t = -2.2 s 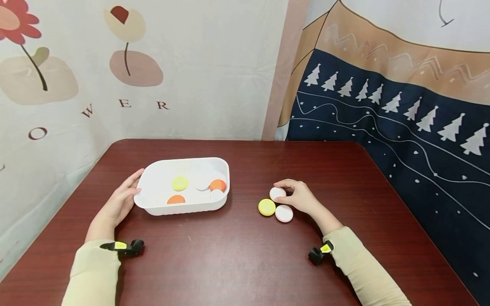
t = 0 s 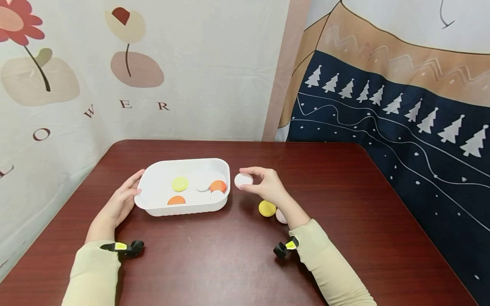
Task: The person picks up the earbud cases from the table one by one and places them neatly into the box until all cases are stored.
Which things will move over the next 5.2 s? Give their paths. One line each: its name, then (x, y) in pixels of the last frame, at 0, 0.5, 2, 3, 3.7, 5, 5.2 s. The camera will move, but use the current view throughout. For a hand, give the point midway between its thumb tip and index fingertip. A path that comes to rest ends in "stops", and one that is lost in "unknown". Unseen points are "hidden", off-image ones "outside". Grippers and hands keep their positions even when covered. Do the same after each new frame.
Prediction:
round white earbud case: (243, 180) (230, 182) (204, 196) stops
right hand: (233, 179) (220, 180) (191, 186) (207, 185) (225, 188) (252, 201) (253, 201)

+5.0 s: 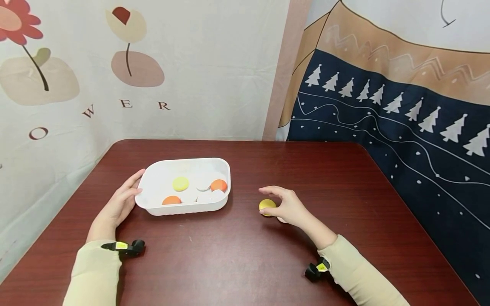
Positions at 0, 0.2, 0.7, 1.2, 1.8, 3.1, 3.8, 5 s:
round yellow earbud case: (267, 207) (267, 207) (267, 207) (267, 208) (266, 206) (244, 191) (227, 186) (208, 190)
right hand: (253, 203) (254, 202) (254, 206) (255, 207) (255, 205) (232, 190) (215, 185) (195, 189)

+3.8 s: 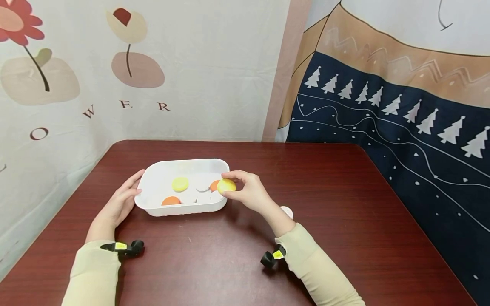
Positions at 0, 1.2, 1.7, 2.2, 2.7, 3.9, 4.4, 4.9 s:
round yellow earbud case: (227, 187) (208, 191) (195, 199) stops
right hand: (215, 185) (195, 189) (196, 189) (200, 190) (209, 188) (237, 197) (249, 201) (262, 208)

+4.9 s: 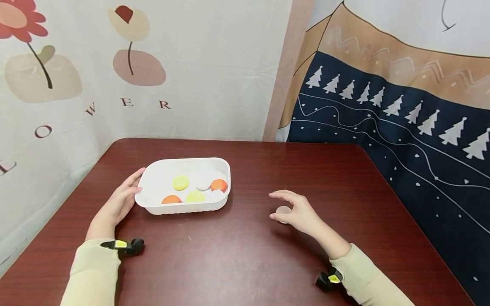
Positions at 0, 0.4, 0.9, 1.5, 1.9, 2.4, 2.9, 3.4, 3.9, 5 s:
round white earbud case: (283, 213) (283, 213) (284, 213) (283, 214) (281, 212) (274, 206) (260, 196) (245, 190) (232, 184) (212, 195)
right hand: (263, 207) (269, 210) (271, 213) (271, 213) (269, 210) (263, 205) (248, 195) (233, 189) (219, 182) (207, 181)

